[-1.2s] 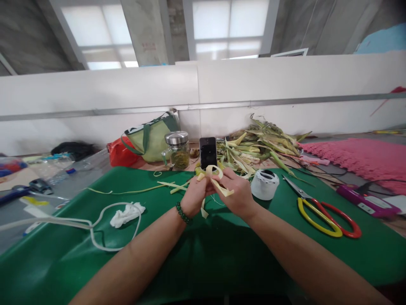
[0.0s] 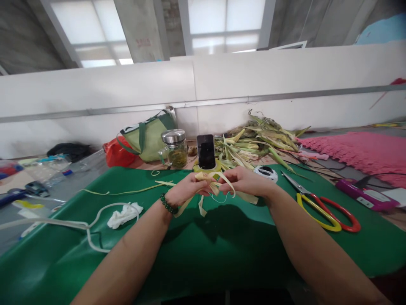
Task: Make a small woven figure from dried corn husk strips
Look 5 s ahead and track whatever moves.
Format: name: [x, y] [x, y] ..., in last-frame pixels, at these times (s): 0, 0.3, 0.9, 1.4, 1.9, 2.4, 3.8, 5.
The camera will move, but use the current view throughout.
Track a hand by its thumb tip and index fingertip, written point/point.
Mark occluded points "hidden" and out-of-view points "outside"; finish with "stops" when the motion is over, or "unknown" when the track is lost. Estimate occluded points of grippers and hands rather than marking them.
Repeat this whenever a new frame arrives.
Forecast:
left hand: [215, 184]/[216, 182] [214, 184]/[214, 185] [215, 187]/[213, 188] [213, 190]/[214, 190] [213, 185]/[213, 184] [215, 188]/[214, 187] [220, 192]/[218, 194] [219, 185]/[219, 187]
right hand: [217, 189]/[219, 190] [220, 187]/[213, 190] [211, 184]/[211, 188] [214, 189]/[213, 190] [216, 186]/[215, 186] [215, 187]/[214, 185] [208, 186]/[214, 179] [215, 175]/[213, 177]

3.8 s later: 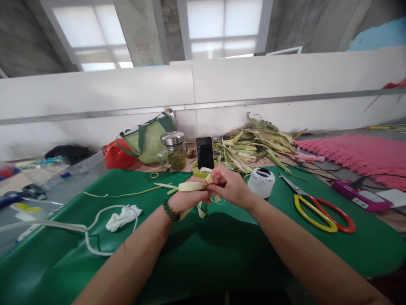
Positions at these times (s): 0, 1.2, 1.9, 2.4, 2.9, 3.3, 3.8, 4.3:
left hand: [219, 193]/[217, 195] [218, 187]/[218, 188] [216, 180]/[209, 177] [214, 178]/[210, 176] [213, 178]/[211, 179] [215, 179]/[210, 177] [219, 191]/[217, 187] [219, 185]/[218, 184]
right hand: [207, 187]/[213, 181] [214, 176]/[212, 179] [209, 177]/[212, 187] [211, 175]/[213, 178] [214, 175]/[211, 179] [214, 176]/[212, 181] [211, 183]/[215, 184] [212, 179]/[217, 179]

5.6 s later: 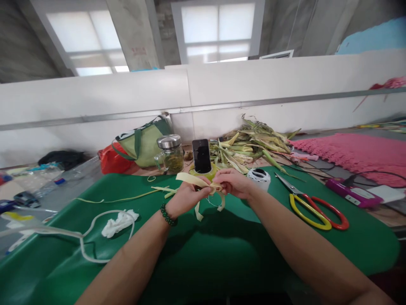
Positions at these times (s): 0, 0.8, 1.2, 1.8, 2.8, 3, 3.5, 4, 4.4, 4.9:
woven corn husk strip figure: [211, 186] [211, 187] [210, 192] [208, 191] [203, 184] [204, 181] [206, 181] [209, 181] [205, 181] [205, 177]
left hand: [214, 189]/[212, 188] [211, 192]/[211, 189] [208, 196]/[212, 192] [212, 192]/[207, 197] [202, 185]/[211, 178] [201, 185]/[210, 176] [201, 186]/[212, 178] [199, 200]/[214, 172] [211, 185]/[211, 173] [207, 178]/[206, 165]
right hand: [212, 181]/[218, 183] [214, 178]/[218, 183] [211, 186]/[216, 190] [210, 184]/[216, 187] [211, 181]/[209, 183] [212, 180]/[212, 177] [212, 182]/[221, 190] [214, 174]/[218, 180] [210, 178]/[213, 183] [212, 177]/[216, 183]

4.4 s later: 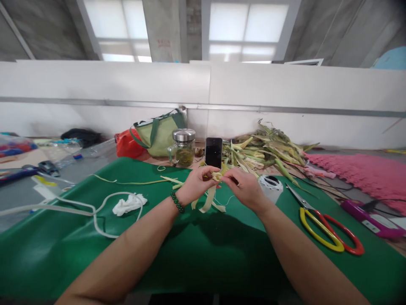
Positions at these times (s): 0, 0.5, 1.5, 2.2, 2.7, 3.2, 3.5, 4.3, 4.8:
woven corn husk strip figure: [216, 178] [218, 174] [217, 177] [209, 171] [212, 173] [211, 174] [214, 175] [217, 178] [222, 177]
left hand: [222, 183]/[223, 171] [220, 176]/[220, 163] [219, 180]/[224, 165] [212, 172]/[214, 161] [212, 169]/[217, 158] [212, 165]/[214, 153] [221, 181]/[228, 169] [221, 185]/[227, 170] [220, 182]/[227, 185]
right hand: [223, 176]/[224, 182] [224, 175]/[228, 182] [224, 177]/[228, 184] [229, 174]/[235, 182] [221, 178]/[218, 180] [219, 183]/[221, 192] [222, 178]/[224, 186] [225, 180]/[231, 189] [229, 164]/[228, 183]

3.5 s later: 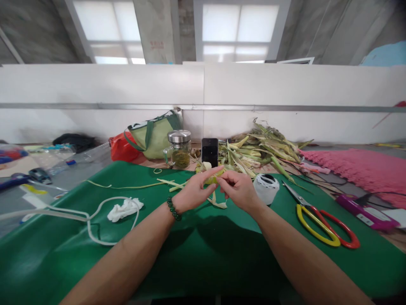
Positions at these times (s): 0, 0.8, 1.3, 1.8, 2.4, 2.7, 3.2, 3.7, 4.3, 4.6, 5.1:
woven corn husk strip figure: [211, 176] [214, 178] [219, 177] [220, 176] [216, 174] [213, 172] [214, 175] [211, 174] [211, 174] [213, 176] [215, 178]
left hand: [218, 182]/[225, 169] [218, 185]/[224, 170] [216, 183]/[224, 185] [215, 182]/[222, 173] [219, 180]/[217, 181] [212, 174]/[210, 182] [213, 178]/[212, 183] [208, 176]/[209, 182] [208, 178]/[209, 180] [211, 179]/[211, 183] [215, 184]/[219, 186]
right hand: [218, 179]/[221, 186] [222, 180]/[228, 189] [225, 164]/[225, 183] [222, 174]/[226, 181] [214, 181]/[215, 187] [217, 181]/[221, 190] [217, 180]/[219, 188] [217, 182]/[225, 193] [217, 179]/[220, 188] [213, 185]/[216, 191] [218, 171]/[221, 180]

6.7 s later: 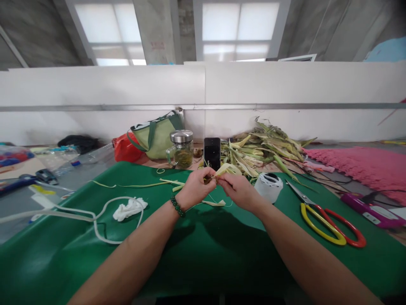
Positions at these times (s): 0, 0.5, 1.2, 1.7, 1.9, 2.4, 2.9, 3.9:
left hand: [214, 180]/[217, 181] [215, 177]/[224, 176] [211, 175]/[219, 170] [218, 177]/[223, 174] [224, 186]/[220, 181] [223, 189]/[217, 184] [225, 185]/[218, 181] [223, 188]/[217, 181]
right hand: [218, 180]/[217, 186] [219, 180]/[219, 177] [218, 176]/[220, 179] [218, 180]/[222, 177] [220, 179]/[225, 178] stops

